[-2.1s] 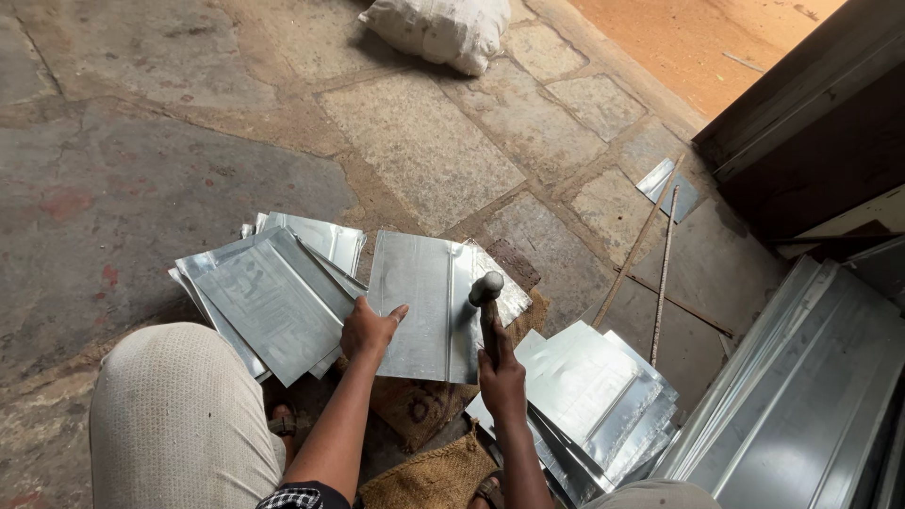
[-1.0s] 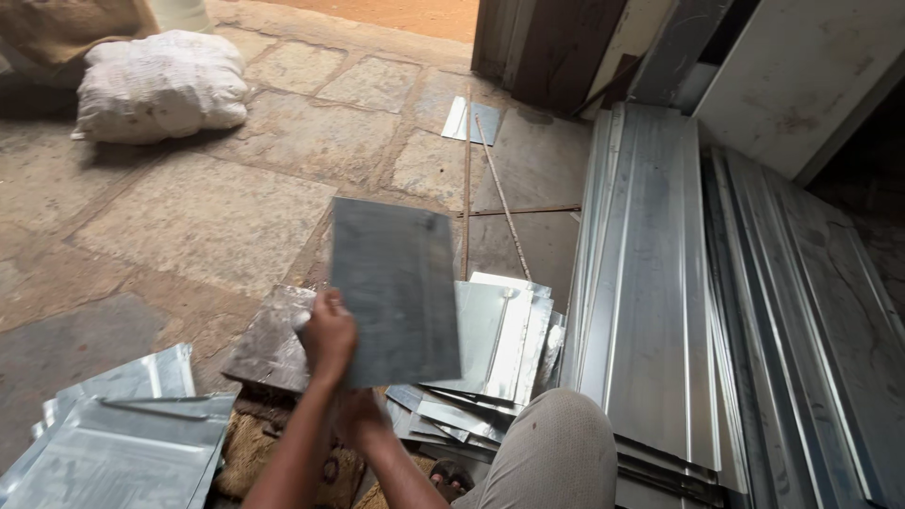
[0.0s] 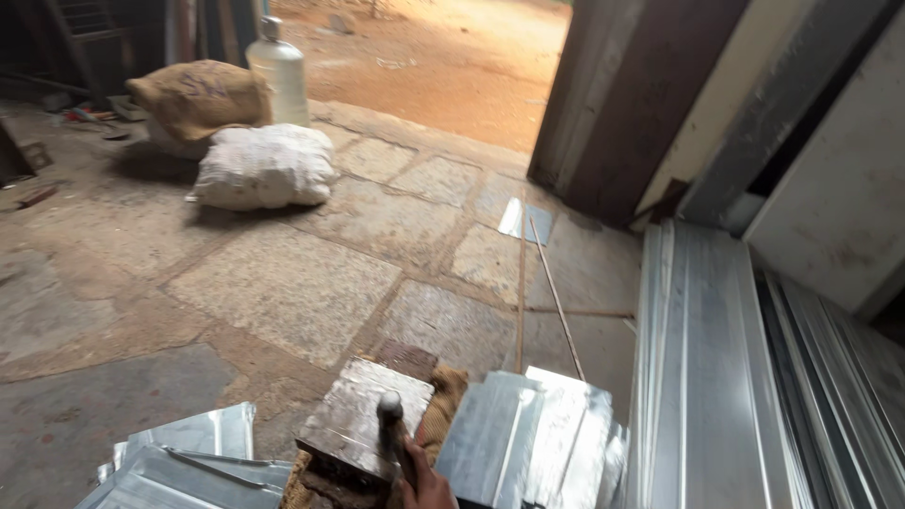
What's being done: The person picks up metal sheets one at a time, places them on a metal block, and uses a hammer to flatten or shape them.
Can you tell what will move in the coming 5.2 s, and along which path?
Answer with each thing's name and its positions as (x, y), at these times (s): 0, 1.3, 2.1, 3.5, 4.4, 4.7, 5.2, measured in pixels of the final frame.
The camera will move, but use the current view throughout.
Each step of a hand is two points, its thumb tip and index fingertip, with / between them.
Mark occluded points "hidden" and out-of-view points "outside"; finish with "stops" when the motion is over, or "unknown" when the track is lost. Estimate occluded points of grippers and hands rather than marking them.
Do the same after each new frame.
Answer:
hammer with wooden handle: (399, 441) (394, 444) (389, 453) (517, 350) (529, 371) (376, 433) (525, 394)
ridged galvanized metal sheet: (181, 488) (181, 488) (157, 480) (295, 496) (293, 492) (285, 484) (288, 474)
left hand: (245, 471)/(195, 490) outside outside outside (258, 501)/outside (254, 496)/outside (254, 488)/outside
right hand: (401, 476)/(408, 433) (394, 486)/(405, 447) (391, 492)/outside (508, 415)/(433, 366) (446, 454)/(423, 435) (400, 468)/(392, 500) (508, 441)/(451, 384)

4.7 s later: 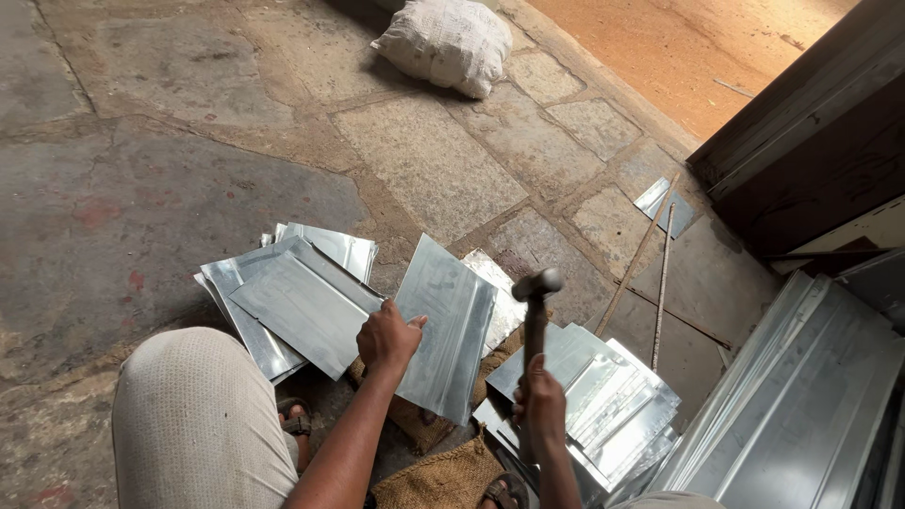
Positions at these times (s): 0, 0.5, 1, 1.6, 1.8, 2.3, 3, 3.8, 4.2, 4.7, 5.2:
hammer with wooden handle: (534, 328) (810, 353) (672, 300) (511, 349) (639, 307) (576, 322) (762, 372) (771, 358) (554, 324) (666, 356) (760, 335)
ridged galvanized metal sheet: (440, 327) (442, 321) (445, 318) (439, 317) (442, 310) (436, 305) (438, 281) (439, 274) (435, 274) stops
left hand: (426, 321)/(393, 320) (425, 316)/(393, 321) (429, 312)/(397, 318) (424, 308)/(393, 314) (425, 308)/(392, 308) (422, 306)/(389, 308) (425, 285)/(396, 287) (426, 279)/(396, 281) (422, 278)/(391, 281) stops
right hand: (547, 364)/(522, 383) (768, 381)/(711, 314) (654, 358)/(614, 354) (529, 373)/(511, 393) (641, 363)/(595, 359) (551, 365)/(536, 371) (675, 370)/(679, 322) (700, 371)/(660, 326) (570, 372)/(538, 383) (595, 376)/(576, 363) (729, 371)/(671, 349)

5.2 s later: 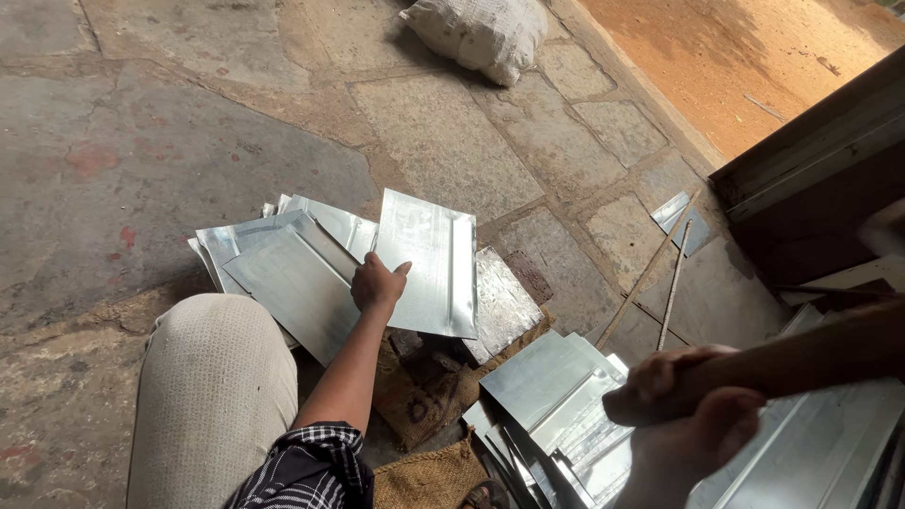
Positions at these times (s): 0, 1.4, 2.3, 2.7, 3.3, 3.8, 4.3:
hammer with wooden handle: (778, 368) (577, 324) (538, 335) (800, 354) (676, 302) (510, 338) (584, 329)
ridged galvanized metal sheet: (426, 263) (424, 261) (425, 269) (433, 281) stops
right hand: (743, 402)/(680, 370) (551, 384)/(529, 385) (538, 387)/(514, 394) (769, 383)/(726, 328) (637, 365)/(604, 358) (511, 373)/(497, 387) (555, 370)/(535, 373)

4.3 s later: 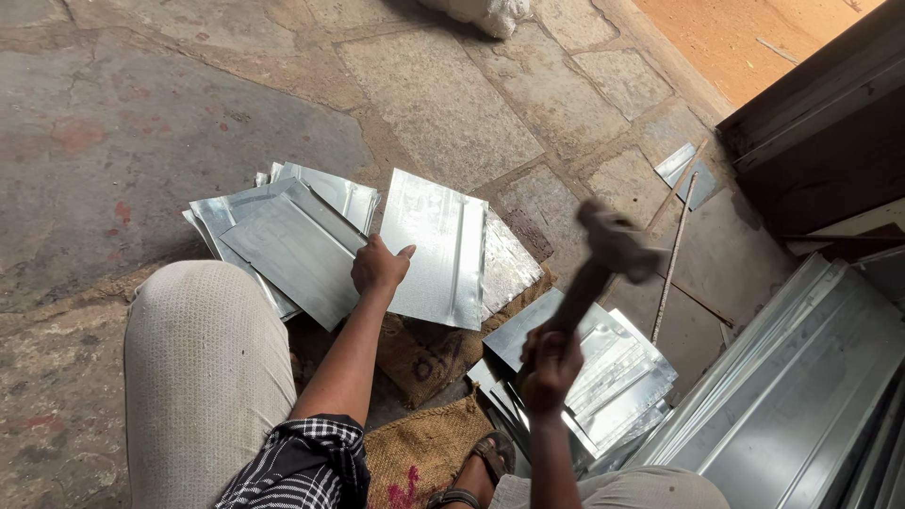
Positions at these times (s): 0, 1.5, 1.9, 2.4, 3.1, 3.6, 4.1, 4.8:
hammer with wooden handle: (585, 290) (529, 299) (501, 321) (501, 308) (510, 302) (740, 289) (526, 288) (518, 282)
right hand: (556, 332)/(537, 336) (531, 350)/(513, 365) (509, 359)/(496, 372) (507, 348)/(493, 364) (508, 341)/(495, 358) (646, 340)/(619, 315) (525, 331)/(511, 345) (520, 325)/(505, 337)

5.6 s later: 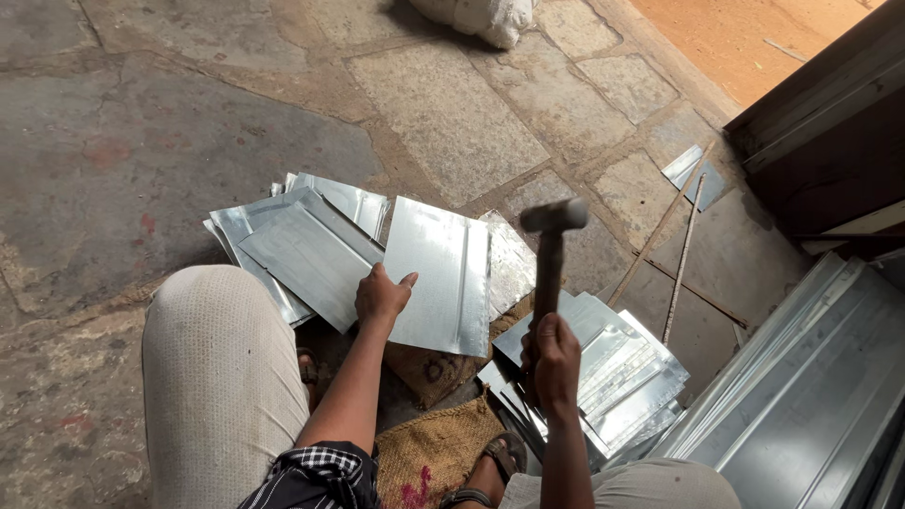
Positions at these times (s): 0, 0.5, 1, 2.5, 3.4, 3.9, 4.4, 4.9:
hammer with wooden handle: (547, 271) (505, 301) (581, 252) (563, 260) (516, 279) (611, 236) (715, 198) (539, 252)
ridged galvanized metal sheet: (436, 276) (431, 282) (432, 285) (428, 294) stops
left hand: (415, 278)/(378, 272) (413, 281)/(375, 276) (412, 287)/(375, 286) (408, 298)/(373, 299) stops
right hand: (548, 317)/(529, 328) (511, 328)/(497, 337) (556, 300)/(537, 297) (544, 302)/(527, 295) (523, 306)/(509, 320) (567, 275)/(554, 270) (679, 240)/(649, 236) (539, 292)/(525, 304)

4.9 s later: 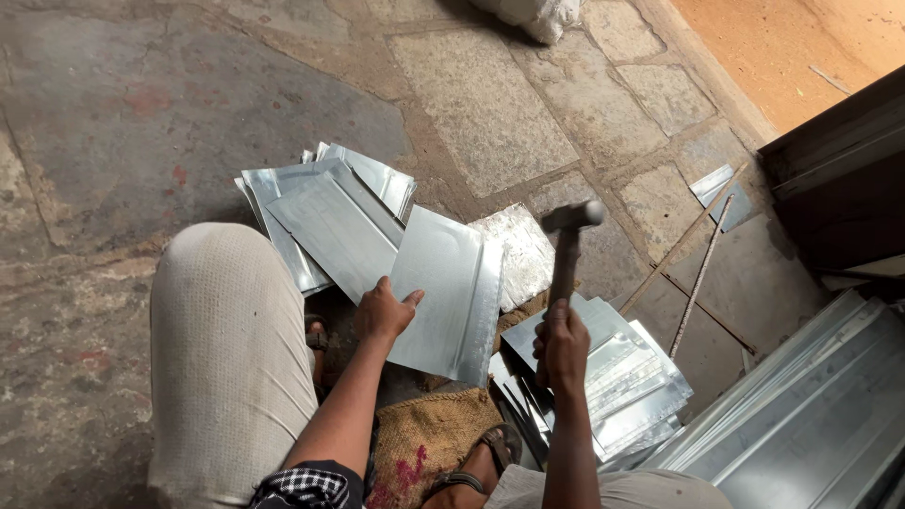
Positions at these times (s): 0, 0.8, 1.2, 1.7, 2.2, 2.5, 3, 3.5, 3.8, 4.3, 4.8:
hammer with wooden handle: (564, 266) (585, 246) (537, 278) (545, 277) (630, 280) (539, 283) (532, 285) (537, 297) (606, 273) (558, 284) (539, 315)
ridged galvanized metal sheet: (444, 294) (444, 297) (446, 296) (447, 297) (448, 295) (448, 291) (452, 292) (453, 294) (462, 263) (460, 257) (457, 253)
left hand: (421, 296)/(385, 289) (423, 297)/(389, 292) (423, 296)/(385, 285) (424, 297)/(387, 286) (428, 294)/(392, 288) (427, 292)/(391, 288) (433, 294)/(395, 283) (431, 294)/(394, 286) (441, 263)/(407, 258) (442, 257)/(408, 252) (425, 246)/(404, 245)
right hand: (560, 306)/(543, 316) (570, 293)/(557, 307) (537, 313)/(526, 325) (543, 311)/(529, 321) (600, 293)/(647, 268) (534, 300)/(558, 275) (525, 299)/(552, 273) (526, 309)/(552, 286) (576, 299)/(619, 270) (540, 310)/(571, 283) (528, 336)/(553, 313)

